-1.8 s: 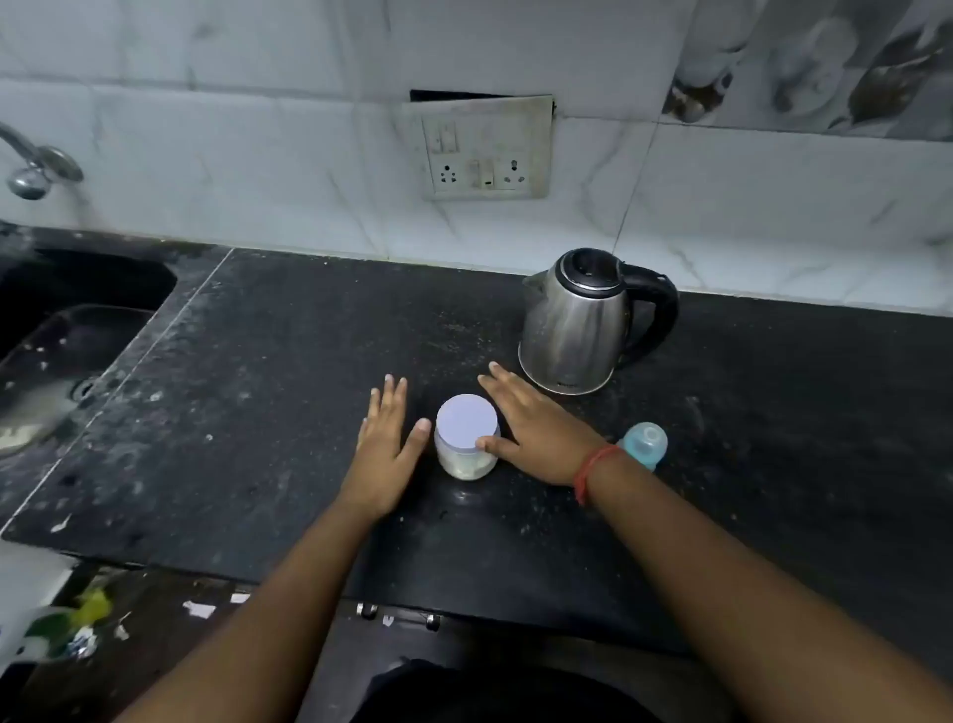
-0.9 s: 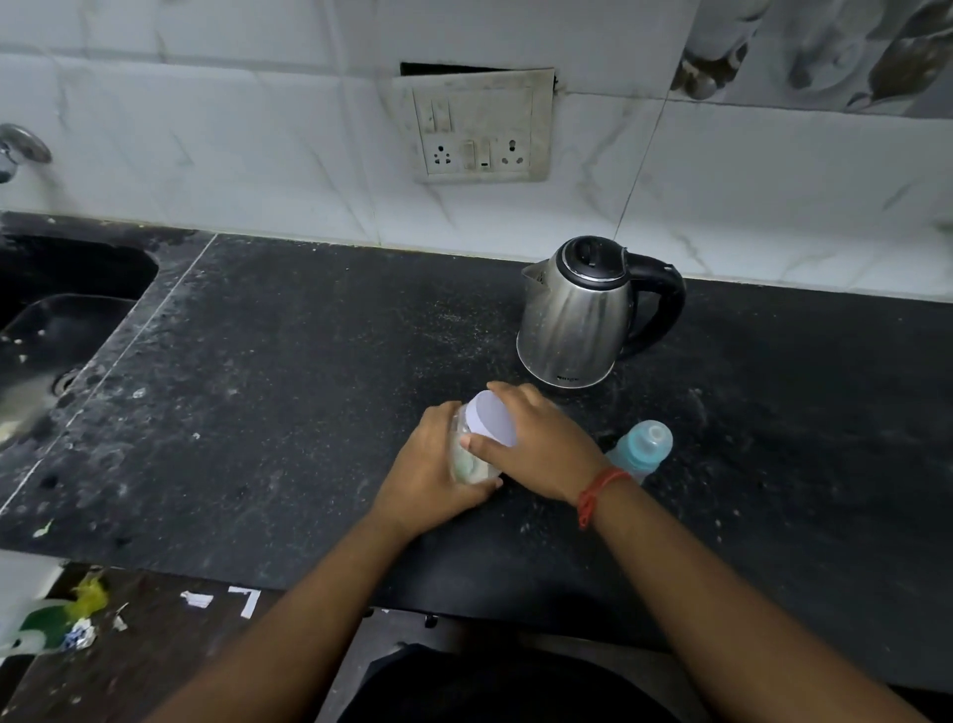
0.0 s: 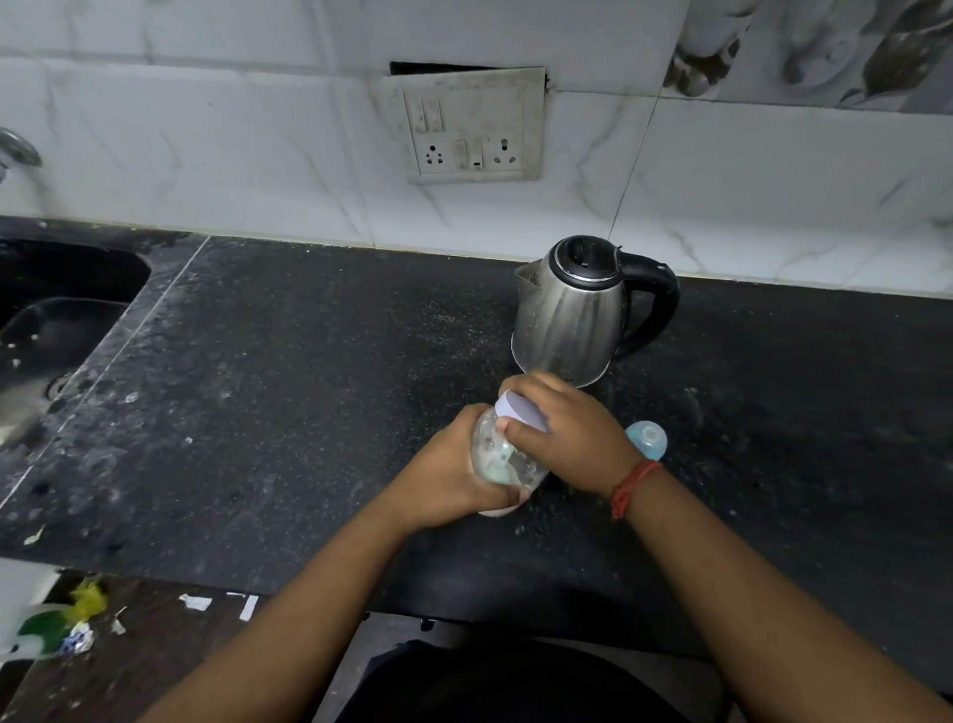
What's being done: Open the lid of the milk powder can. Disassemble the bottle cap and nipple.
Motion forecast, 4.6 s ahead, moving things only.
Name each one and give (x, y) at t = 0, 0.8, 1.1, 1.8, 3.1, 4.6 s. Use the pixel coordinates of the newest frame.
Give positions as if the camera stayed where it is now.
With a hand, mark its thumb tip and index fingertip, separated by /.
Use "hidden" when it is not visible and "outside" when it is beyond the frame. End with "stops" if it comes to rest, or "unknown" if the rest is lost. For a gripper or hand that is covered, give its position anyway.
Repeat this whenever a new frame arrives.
clear milk powder jar: (503, 462) (501, 443) (497, 441) (489, 451) (409, 434) (426, 430)
lavender jar lid: (521, 411) (520, 389) (517, 394) (509, 404) (499, 451) (521, 440)
clear baby bottle: (616, 471) (616, 471) (616, 471) (616, 471) (616, 471) (599, 460)
nipple with turquoise ring: (640, 446) (640, 446) (640, 446) (640, 446) (640, 446) (597, 441)
left hand: (525, 491)/(507, 420) (523, 476)/(499, 394) (518, 476)/(493, 393) (508, 491)/(484, 406) (425, 476)/(393, 409) (607, 484)/(602, 424)
right hand: (498, 417)/(500, 394) (496, 410)/(492, 360) (502, 407)/(507, 348) (485, 422)/(496, 374) (503, 480)/(521, 443) (604, 421)/(609, 416)

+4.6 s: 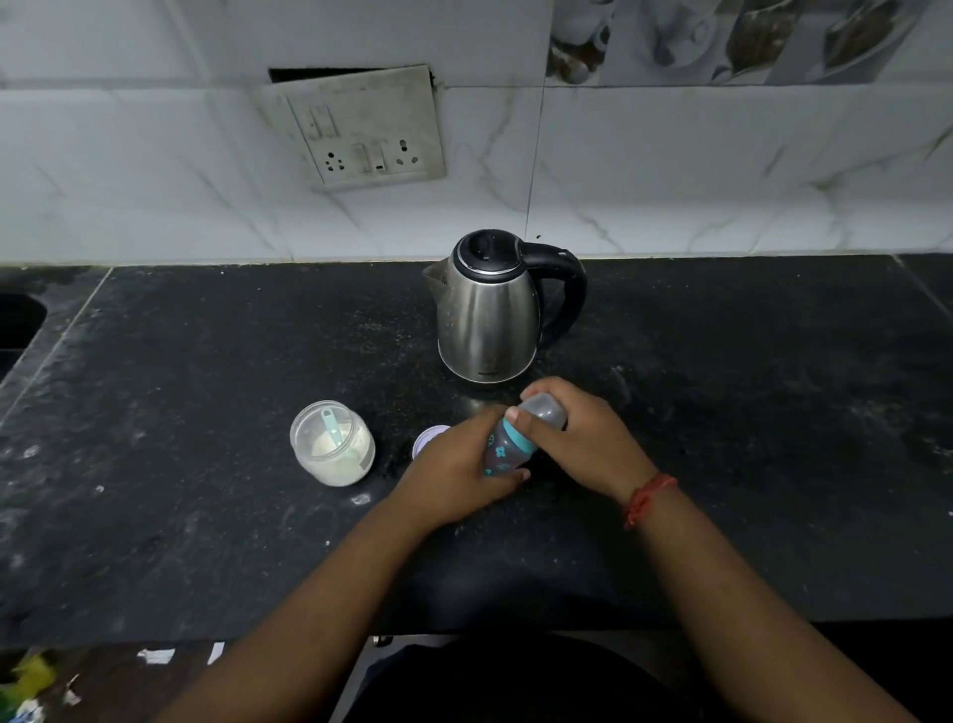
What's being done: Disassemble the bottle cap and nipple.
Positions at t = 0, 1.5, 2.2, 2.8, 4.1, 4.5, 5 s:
clear baby bottle: (503, 452) (502, 449) (523, 439) (499, 438) (494, 439) (512, 438) (515, 439)
nipple with turquoise ring: (520, 431) (516, 413) (551, 390) (514, 377) (569, 363) (569, 440) (568, 452)
clear bottle cap: (542, 413) (633, 444) stops
left hand: (527, 473)/(519, 414) (534, 464)/(514, 415) (536, 467)/(535, 431) (527, 465)/(527, 429) (523, 463)/(506, 419) (530, 465)/(521, 421) (528, 465)/(514, 427)
right hand: (511, 411)/(520, 405) (564, 408)/(566, 402) (514, 401)/(500, 397) (519, 383)/(508, 335) (560, 377)/(571, 346) (558, 451)/(570, 425) (557, 463)/(570, 442)

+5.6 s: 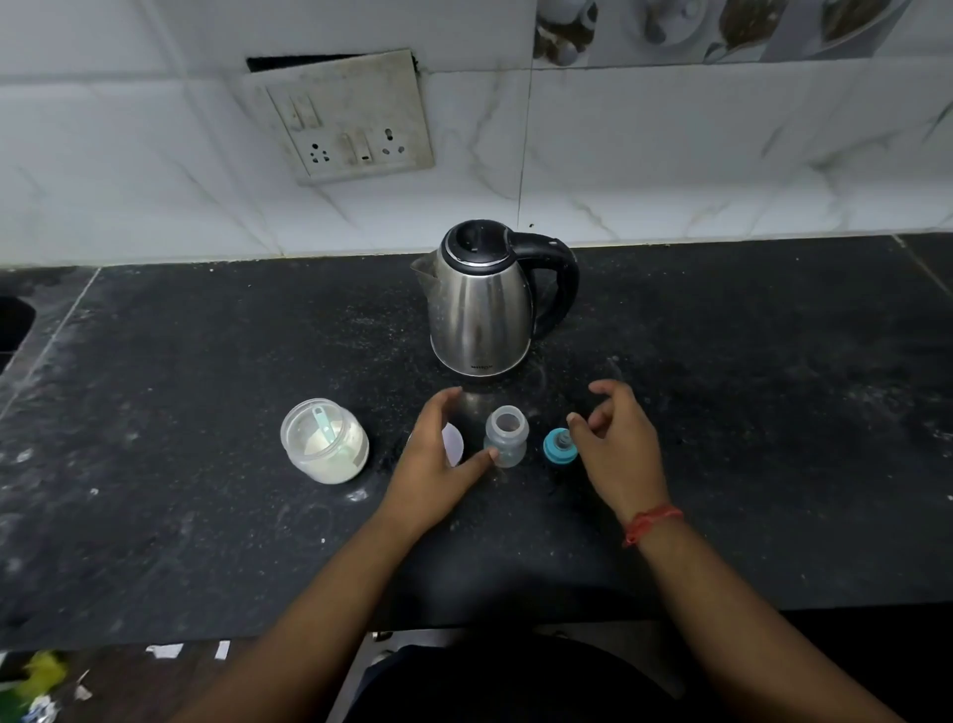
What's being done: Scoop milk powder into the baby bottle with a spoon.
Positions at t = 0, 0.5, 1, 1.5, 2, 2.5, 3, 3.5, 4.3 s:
clear milk powder jar: (326, 443) (326, 443) (326, 443) (326, 440) (390, 430) (412, 422) (406, 414) (401, 414) (368, 420)
pale green measuring scoop: (325, 425) (325, 425) (325, 425) (323, 430) (400, 435) (420, 425) (421, 413) (428, 408) (404, 412)
left hand: (494, 452)/(460, 391) (416, 416)/(374, 358) (337, 443)/(275, 389) (352, 472)/(312, 412) (420, 459)/(389, 384) (441, 451)/(410, 375) (430, 448)/(396, 373) (417, 451)/(380, 378) (400, 444)/(352, 384)
right hand: (572, 415)/(590, 386) (496, 337)/(503, 317) (357, 413)/(342, 399) (354, 430)/(336, 413) (411, 443)/(404, 400) (425, 425)/(431, 414) (427, 408)/(435, 407) (439, 400)/(448, 412) (418, 410)/(426, 423)

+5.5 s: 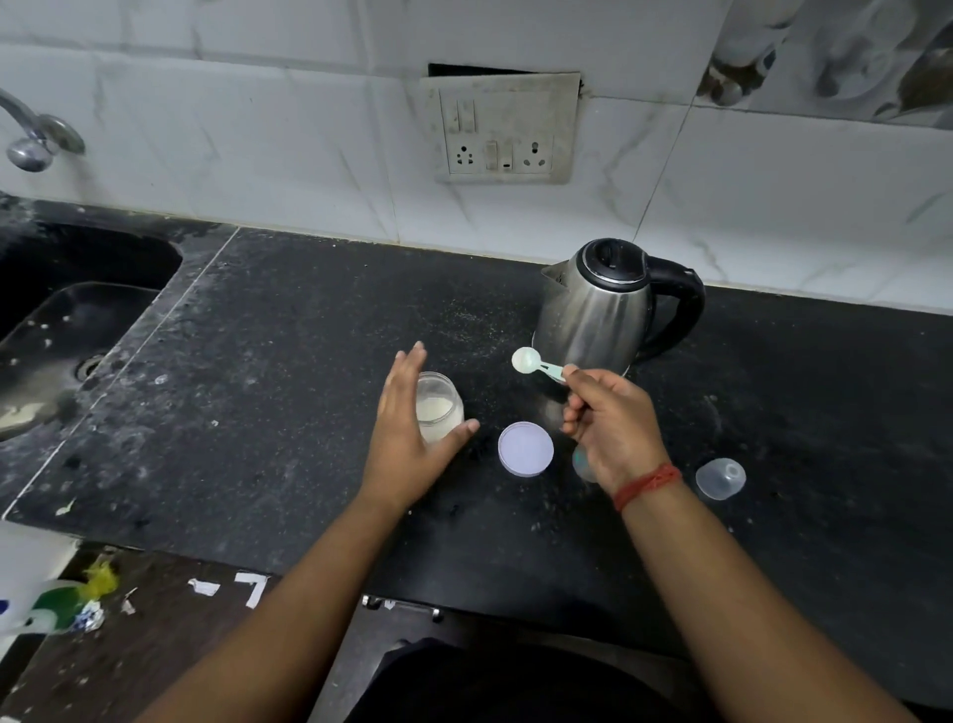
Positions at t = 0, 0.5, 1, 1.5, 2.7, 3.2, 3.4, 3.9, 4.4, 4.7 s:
clear baby bottle: (584, 464) (584, 464) (614, 450) (586, 418) (561, 408) (569, 412) (571, 412) (582, 419) (609, 445) (606, 446)
pale green measuring scoop: (539, 365) (673, 381) (692, 411) (631, 398) (593, 397) (601, 399) (606, 396) (647, 382) (687, 406) (694, 412)
left hand: (474, 420)/(421, 348) (599, 469)/(576, 391) (614, 471)/(616, 427) (600, 443)/(589, 395) (578, 433)/(562, 387) (585, 437)/(571, 391) (589, 439)/(572, 391) (601, 440)/(588, 393) (619, 465)/(627, 430) (618, 466)/(617, 426)
right hand: (564, 369)/(569, 383) (703, 387)/(702, 402) (723, 412)/(725, 431) (662, 396)/(658, 411) (604, 396)/(615, 410) (612, 393)/(623, 409) (619, 392)/(630, 408) (678, 386)/(684, 399) (718, 414)/(720, 429) (726, 419)/(727, 435)

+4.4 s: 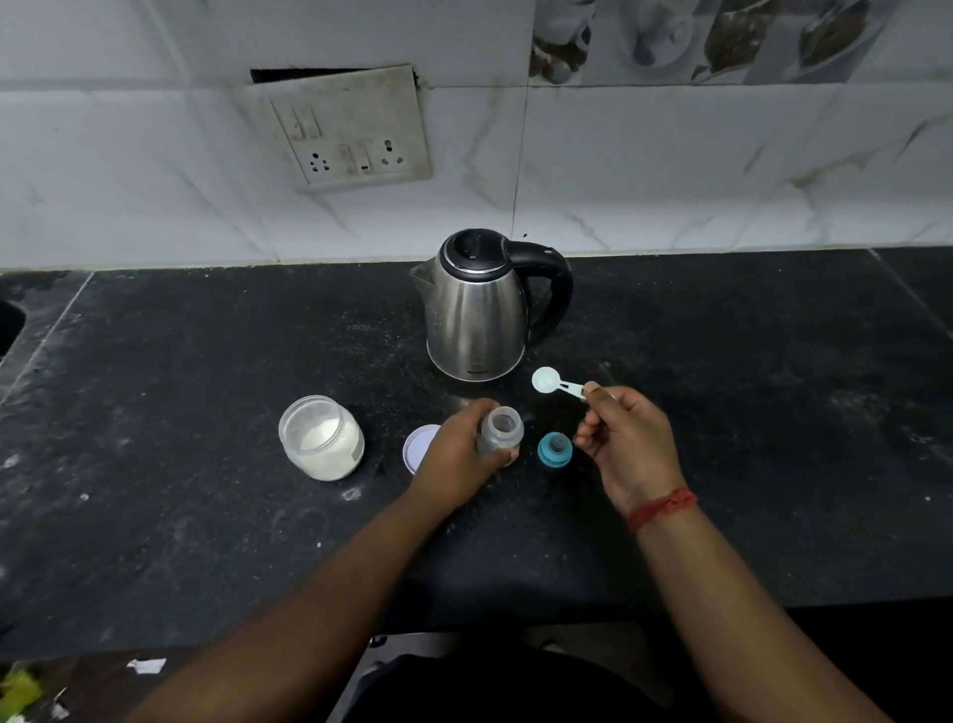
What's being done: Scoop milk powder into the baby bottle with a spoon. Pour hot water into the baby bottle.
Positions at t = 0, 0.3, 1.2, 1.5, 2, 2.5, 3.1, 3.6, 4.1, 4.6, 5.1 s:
clear baby bottle: (499, 434) (499, 435) (496, 435) (496, 435) (496, 435) (496, 435) (496, 435) (499, 435) (467, 405) (413, 355) (385, 364)
pale green measuring scoop: (558, 383) (566, 387) (332, 396) (311, 431) (315, 435) (318, 439) (318, 439) (318, 439) (318, 439) hidden hidden
steel electric kettle: (476, 307) (476, 307) (476, 307) (476, 307) (476, 307) (476, 307) (478, 306) (479, 306) (487, 313) (510, 307) (521, 373)
left hand: (515, 451)/(513, 415) (515, 452)/(507, 413) (305, 435)/(259, 385) (291, 456)/(242, 399) (322, 439)/(274, 373) (466, 425)/(430, 345) (505, 453)/(494, 391) (509, 461)/(512, 413) (486, 426)/(481, 380) (444, 371)/(425, 329) (417, 380)/(397, 343)
right hand: (587, 385)/(587, 400) (594, 389)/(595, 405) (359, 389)/(350, 395) (322, 420)/(327, 421) (354, 382)/(357, 383) (555, 317)/(568, 298) (544, 301)/(540, 283) (547, 310)/(538, 288) (552, 331)/(555, 312) (596, 304)/(609, 285) (615, 339)/(623, 330)

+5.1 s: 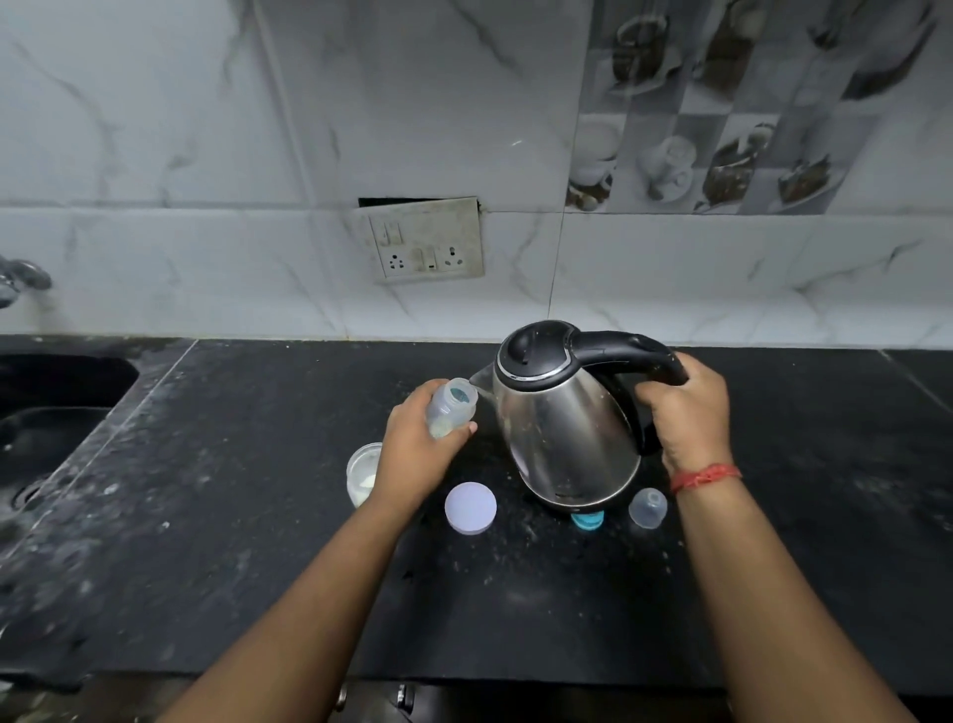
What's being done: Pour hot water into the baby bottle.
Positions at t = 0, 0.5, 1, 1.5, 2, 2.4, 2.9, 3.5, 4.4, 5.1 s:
clear baby bottle: (451, 408) (448, 419) (454, 424) (457, 420) (457, 406) (458, 402) (463, 402) (464, 401) (469, 399) (464, 391)
steel electric kettle: (563, 417) (567, 429) (574, 427) (576, 412) (571, 396) (571, 393) (572, 388) (571, 385) (577, 382) (562, 390)
left hand: (473, 426)/(460, 394) (469, 440)/(456, 401) (476, 445)/(453, 405) (483, 440)/(451, 404) (485, 430)/(443, 401) (484, 423)/(448, 397) (485, 423)/(461, 393) (492, 429)/(452, 395) (492, 421)/(465, 387) (488, 407)/(459, 378)
right hand: (639, 396)/(645, 389) (644, 398)/(645, 391) (644, 378)/(661, 385) (639, 356)/(652, 361) (635, 341)/(644, 341) (631, 334)/(642, 335) (628, 327)/(635, 327) (626, 326)/(632, 322) (629, 324)/(637, 322) (626, 373)/(632, 357)

